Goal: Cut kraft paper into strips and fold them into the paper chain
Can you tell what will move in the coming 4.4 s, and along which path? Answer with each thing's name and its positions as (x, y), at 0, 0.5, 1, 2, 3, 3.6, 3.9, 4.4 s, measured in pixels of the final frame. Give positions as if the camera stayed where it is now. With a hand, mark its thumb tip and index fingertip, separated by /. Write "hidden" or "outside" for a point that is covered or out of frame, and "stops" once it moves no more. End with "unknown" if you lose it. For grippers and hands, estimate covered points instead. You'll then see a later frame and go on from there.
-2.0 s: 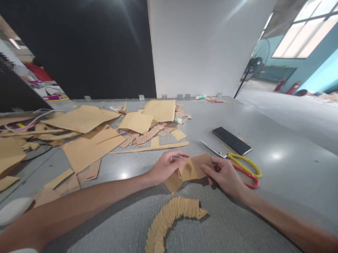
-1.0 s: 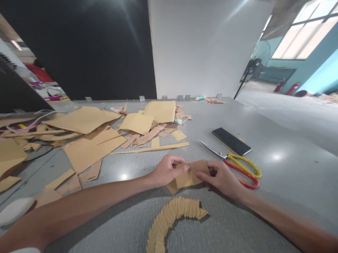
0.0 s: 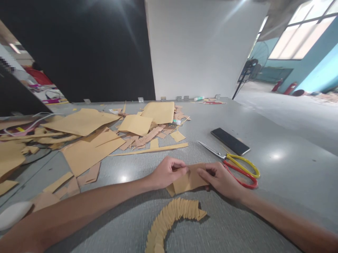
left hand: (191, 170)/(190, 178) (191, 173)/(192, 176) (190, 173)/(193, 176) (191, 172)/(192, 176) (192, 170)/(184, 180) (194, 171)/(188, 185) (191, 169)/(188, 186) (196, 178)/(192, 173)
right hand: (196, 172)/(196, 181) (196, 172)/(190, 174) (196, 172)/(193, 179) (196, 173)/(194, 178) (201, 177)/(204, 187) (200, 188)/(194, 183) (200, 188)/(193, 183) (200, 186)/(196, 186)

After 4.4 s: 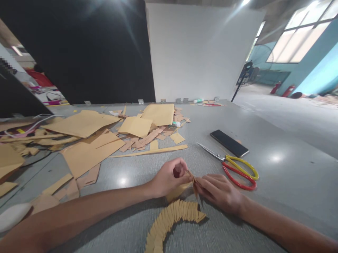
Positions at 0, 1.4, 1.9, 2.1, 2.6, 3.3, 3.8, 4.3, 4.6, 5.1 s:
creased kraft paper rectangle: (193, 182) (193, 171) (193, 172) (192, 171) (194, 173) (192, 165) (195, 168) (195, 169) (195, 169) (193, 173)
left hand: (196, 179)/(191, 174) (188, 165)/(189, 174) (196, 178)/(194, 183) (196, 177)/(191, 185) (194, 178)/(190, 186) (191, 173)/(192, 174) (190, 168)/(193, 170) (191, 176)/(192, 168) (191, 175)/(191, 169) (189, 169)/(191, 170)
right hand: (199, 188)/(196, 188) (196, 169)/(201, 180) (195, 171)/(200, 181) (192, 180)/(189, 174) (191, 183)/(191, 170) (200, 163)/(199, 159) (196, 169)/(198, 167) (199, 163)/(200, 164) (199, 164)/(199, 165) (197, 166)/(199, 167)

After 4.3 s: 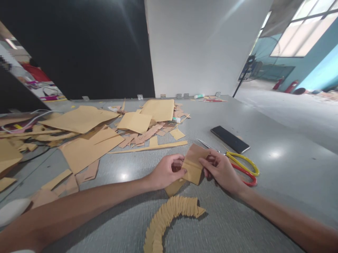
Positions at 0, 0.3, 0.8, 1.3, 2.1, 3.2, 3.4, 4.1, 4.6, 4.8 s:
creased kraft paper rectangle: (194, 164) (194, 165) (193, 169) (192, 169) (192, 183) (195, 181) (194, 181) (193, 179) (193, 179) (194, 177)
small kraft paper strip: hidden hidden hidden hidden (197, 171) (198, 169) (198, 169) (196, 167) (196, 167) (197, 162)
left hand: (191, 172)/(192, 164) (190, 171)/(191, 165) (188, 165)/(191, 166) (187, 164)/(188, 169) (187, 175)/(191, 178) (194, 172)/(196, 173) (193, 171)/(195, 173) (192, 169)/(194, 174) (193, 172)/(195, 168) (192, 171)/(193, 163)
right hand: (199, 159)/(199, 160) (198, 160)/(199, 161) (197, 162)/(198, 163) (196, 164)/(198, 164) (203, 169)/(198, 171) (198, 166)/(198, 164) (198, 168)/(197, 163) (196, 169)/(195, 161) (199, 162)/(199, 170) (202, 158)/(201, 160)

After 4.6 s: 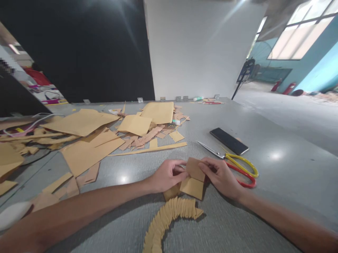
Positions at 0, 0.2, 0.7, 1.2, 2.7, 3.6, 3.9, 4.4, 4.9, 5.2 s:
creased kraft paper rectangle: (193, 181) (193, 178) (190, 167) (190, 163) (199, 183) (194, 197) (193, 196) (189, 182) (191, 183) (197, 177)
red and yellow handled scissors: (230, 160) (230, 160) (230, 160) (226, 160) (210, 164) (201, 176) (198, 175) (215, 153) (202, 170) (210, 160)
small kraft paper strip: (196, 169) (197, 164) (222, 147) (260, 160) (239, 169) stops
left hand: (192, 174)/(195, 170) (192, 173)/(193, 165) (188, 165)/(181, 155) (189, 169)/(187, 164) (195, 177)/(196, 176) (197, 183)/(183, 194) (193, 187)/(184, 196) (187, 171)/(177, 183) (192, 175)/(192, 181) (189, 166)/(185, 177)
right hand: (199, 164)/(199, 172) (201, 160)/(201, 162) (229, 144)/(226, 146) (238, 165)/(239, 170) (200, 172)/(201, 178) (193, 184)/(197, 183) (194, 183)/(196, 181) (205, 163)/(207, 158) (192, 178)/(198, 176) (199, 169)/(204, 164)

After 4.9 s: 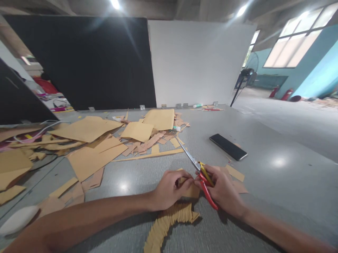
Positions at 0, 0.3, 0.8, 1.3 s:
creased kraft paper rectangle: (192, 188) (198, 182) (199, 179) (195, 177)
red and yellow handled scissors: (201, 174) (208, 164) (213, 162) (210, 164)
left hand: (193, 180)/(193, 186) (189, 171)/(187, 182) (189, 181)/(196, 166) (191, 180)/(193, 182)
right hand: (193, 183)/(199, 181) (199, 174)/(204, 170) (205, 170)/(206, 165) (201, 174)/(203, 170)

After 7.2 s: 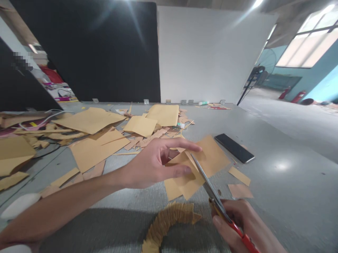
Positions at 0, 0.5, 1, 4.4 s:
creased kraft paper rectangle: (200, 165) (199, 165) (200, 166) (177, 159)
red and yellow handled scissors: hidden hidden (220, 205) (225, 171)
left hand: (196, 172)/(202, 153) (196, 172)/(201, 154) (197, 171)/(201, 153) (178, 157)/(184, 148)

